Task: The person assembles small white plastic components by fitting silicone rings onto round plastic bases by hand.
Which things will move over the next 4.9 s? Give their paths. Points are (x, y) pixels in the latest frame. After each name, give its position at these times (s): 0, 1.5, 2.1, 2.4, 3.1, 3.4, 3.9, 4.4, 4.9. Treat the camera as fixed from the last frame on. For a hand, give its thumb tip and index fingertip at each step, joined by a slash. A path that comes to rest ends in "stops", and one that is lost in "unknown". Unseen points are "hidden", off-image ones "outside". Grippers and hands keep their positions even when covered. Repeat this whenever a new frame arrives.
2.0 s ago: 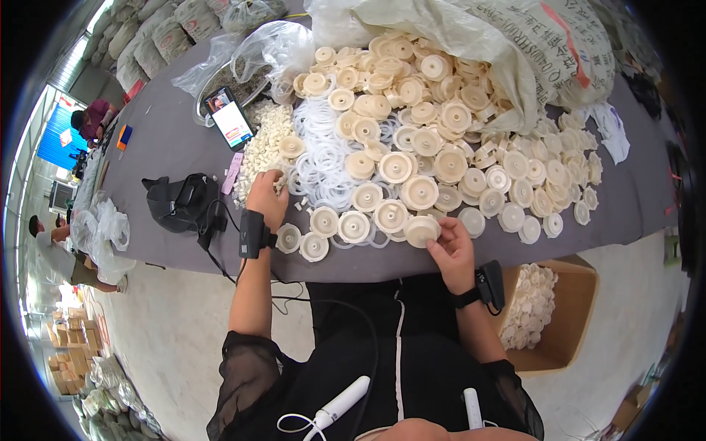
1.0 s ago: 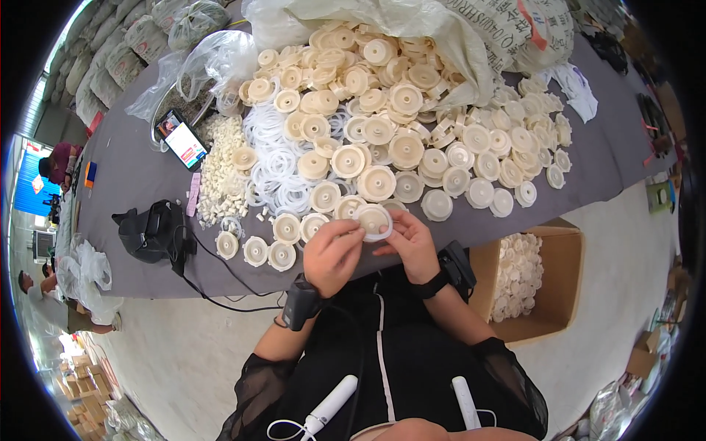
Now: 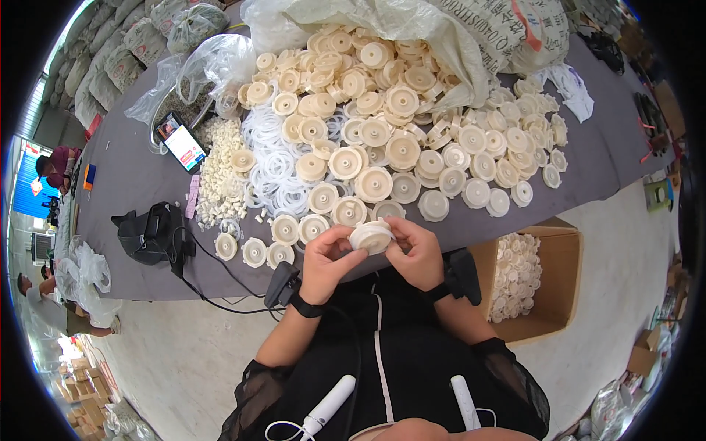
round cream plastic base: (372, 237) (490, 200) (539, 186) stops
round cream plastic base: (387, 212) (387, 212) (390, 214) (401, 225) (384, 231) (375, 222) (372, 225) (373, 236) (364, 247)
translucent silicone ring: (372, 236) (491, 200) hidden hidden hidden hidden hidden hidden hidden
translucent silicone ring: hidden hidden hidden hidden hidden (306, 203) (367, 228) (372, 236) (364, 246)
left hand: (364, 256)/(360, 234) (354, 234)/(367, 224) (384, 236)/(391, 225) (382, 228)/(384, 223) (272, 176)/(270, 170) (296, 200)/(297, 193) (351, 228)/(348, 225) (355, 235)/(349, 234) (350, 238)/(349, 232)
right hand: (389, 240)/(382, 220) (515, 203)/(509, 200) (545, 200)/(562, 196) (434, 226)/(433, 204) (395, 230)/(387, 222) (392, 225)/(380, 217) (394, 229)/(382, 222) (382, 243)/(377, 224) (383, 243)/(376, 235)

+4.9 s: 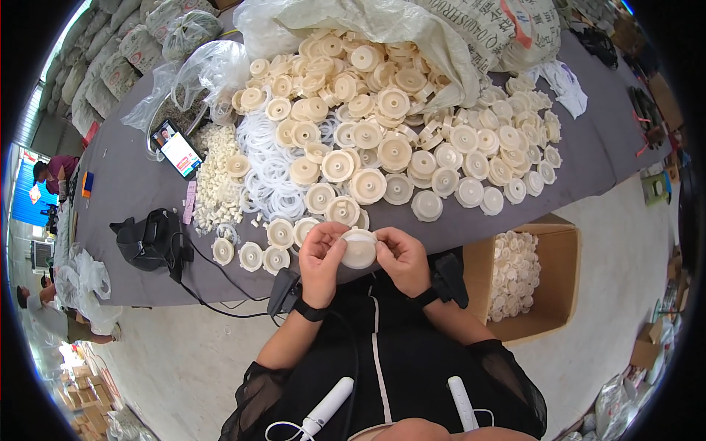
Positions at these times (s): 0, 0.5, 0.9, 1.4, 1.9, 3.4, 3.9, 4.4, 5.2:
round cream plastic base: (357, 248) (364, 251) (387, 229) (398, 227) (548, 181) hidden hidden hidden hidden
round cream plastic base: (426, 206) (426, 206) (426, 206) (426, 206) (426, 206) (409, 219) (376, 216) (371, 225) (368, 252)
translucent silicone ring: (357, 247) (364, 251) (385, 229) (396, 227) (548, 182) hidden hidden hidden hidden
translucent silicone ring: hidden hidden hidden hidden hidden hidden (372, 220) (371, 225) (367, 252)
left hand: (344, 240)/(343, 234) (347, 246)/(345, 220) (368, 251)/(360, 206) (379, 245)/(366, 213) (382, 245)/(373, 213) (280, 189)/(281, 185) (370, 240)/(375, 231) (364, 233)/(356, 210) (350, 230)/(349, 221)
right hand: (377, 244)/(370, 236) (383, 237)/(370, 232) (412, 225)/(396, 216) (422, 226)/(407, 218) (555, 197)/(554, 195) (406, 220)/(412, 212) (387, 219)/(380, 211) (383, 229)/(374, 216) (382, 237)/(371, 240)

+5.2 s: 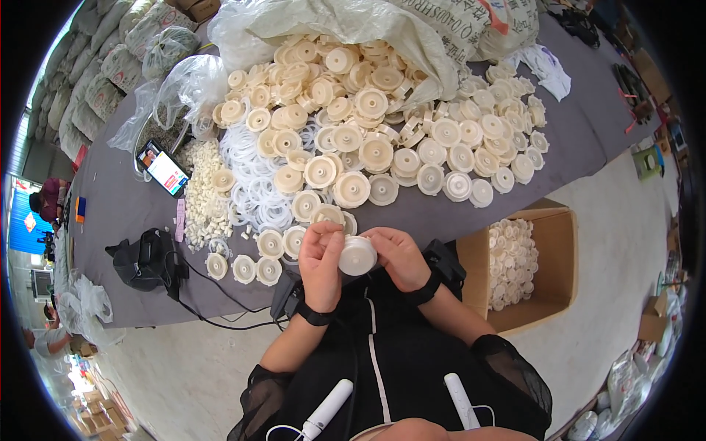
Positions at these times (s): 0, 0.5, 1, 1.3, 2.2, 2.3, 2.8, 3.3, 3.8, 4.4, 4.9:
round cream plastic base: (356, 256) (357, 246) (406, 203) (498, 141) hidden hidden hidden hidden hidden hidden hidden
round cream plastic base: (430, 179) (430, 179) (430, 179) (430, 179) (433, 170) (434, 172) (366, 217) (346, 224) (346, 229) (355, 251) (366, 246)
translucent silicone ring: (356, 256) (356, 247) (403, 203) (497, 141) hidden hidden hidden hidden hidden hidden hidden
translucent silicone ring: hidden hidden hidden hidden hidden hidden (293, 203) (346, 225) (346, 229) (355, 251) (366, 246)
left hand: (337, 235)/(336, 227) (333, 233)/(327, 204) (370, 252)/(344, 210) (367, 252)/(354, 215) (263, 199)/(259, 189) (267, 200)/(263, 191) (287, 218)/(286, 212) (350, 249)/(351, 243) (341, 244)/(336, 215) (334, 252)/(341, 240) (351, 263)/(351, 230)
right hand: (370, 240)/(359, 244) (377, 244)/(363, 233) (425, 211)/(418, 190) (494, 151)/(499, 135) (434, 180)/(438, 160) (433, 183)/(439, 162) (374, 216)/(368, 208) (361, 227)/(354, 223) (364, 236)/(356, 226) (371, 234)/(367, 243) (388, 232)/(375, 229)

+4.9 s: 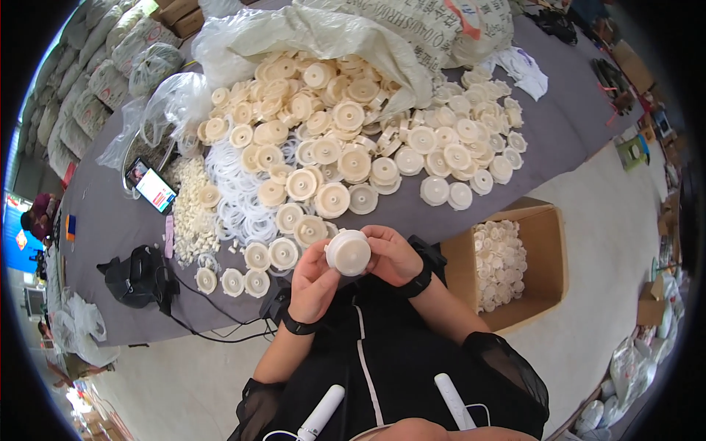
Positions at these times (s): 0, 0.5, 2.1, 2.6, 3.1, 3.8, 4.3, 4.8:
round cream plastic base: (349, 252) (466, 134) hidden hidden hidden hidden hidden hidden
round cream plastic base: (409, 161) (409, 161) (379, 195) (356, 218) (350, 228) (335, 231) (331, 243) (330, 265)
translucent silicone ring: (349, 252) (465, 135) hidden hidden hidden hidden hidden hidden
translucent silicone ring: hidden hidden hidden hidden (230, 215) (334, 230) (330, 243) (329, 265)
left hand: (335, 270)/(333, 238) (348, 261)/(340, 229) (259, 221)/(256, 216) (255, 225)/(253, 216) (227, 220)/(224, 216) (324, 255)/(329, 245) (315, 249)/(309, 228) (309, 249)/(311, 243)
right hand: (370, 238)/(357, 236) (468, 140)/(467, 132) (375, 208)/(373, 180) (350, 233)/(357, 196) (341, 248)/(344, 213) (347, 237)/(337, 214) (348, 239)/(338, 227) (348, 244)/(341, 248)

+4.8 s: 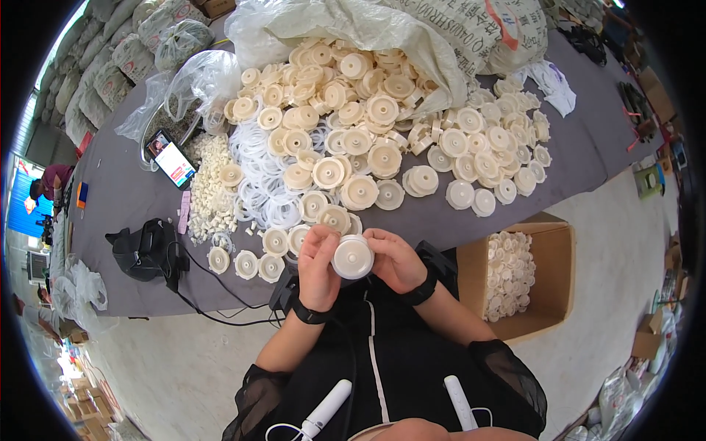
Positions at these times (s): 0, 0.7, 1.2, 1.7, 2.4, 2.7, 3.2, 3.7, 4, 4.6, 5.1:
round cream plastic base: (352, 257) (361, 242) (395, 228) (401, 223) (411, 216) stops
round cream plastic base: (359, 192) (359, 192) (359, 192) (359, 192) (357, 192) (348, 218) (349, 235) (348, 255) (430, 191) hidden hidden
translucent silicone ring: (352, 257) (361, 242) (395, 228) (401, 223) (411, 216) stops
translucent silicone ring: hidden hidden hidden hidden (312, 199) (345, 220) (346, 232) (348, 255) (430, 191) hidden hidden
left hand: (331, 239)/(333, 233) (340, 237)/(333, 206) (364, 247)/(355, 213) (280, 209)/(279, 202) (295, 214)/(295, 205) (326, 224)/(325, 224) (325, 232)/(321, 236) (325, 236)/(329, 225) (301, 223)/(303, 214) (266, 215)/(265, 207) (268, 202)/(266, 193)
right hand: (371, 238)/(363, 241) (382, 238)/(370, 228) (410, 239)/(403, 219) (389, 212)/(383, 189) (370, 205)/(366, 201) (367, 226)/(357, 222) (365, 237)/(361, 238) (369, 245)/(357, 247) (430, 207)/(434, 198) (392, 202)/(393, 195) (399, 195)/(391, 193)

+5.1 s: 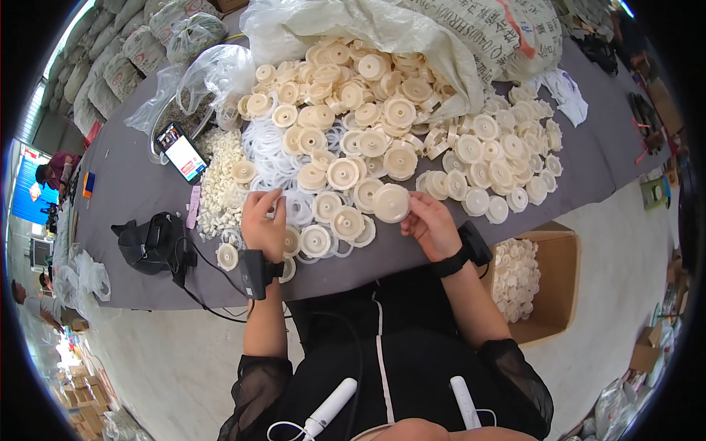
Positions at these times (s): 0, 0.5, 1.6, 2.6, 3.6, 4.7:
round cream plastic base: (392, 203) (367, 228) (355, 231) (384, 217) hidden hidden
round cream plastic base: (400, 161) (400, 161) (400, 161) (400, 161) (396, 163) (359, 220)
translucent silicone ring: hidden (284, 197) (355, 231) (385, 213) hidden hidden
translucent silicone ring: hidden hidden hidden hidden (375, 274) (360, 223)
left hand: (282, 201)/(280, 192) (279, 199)/(275, 194) (335, 227)/(333, 230) (352, 257)/(346, 232) (368, 274)/(375, 265) (360, 254)/(368, 240)
right hand: (415, 199)/(406, 197) (385, 225)/(379, 225) (378, 229)/(369, 231) (404, 229)/(394, 216) (395, 173)/(393, 146) (384, 209)/(363, 207)

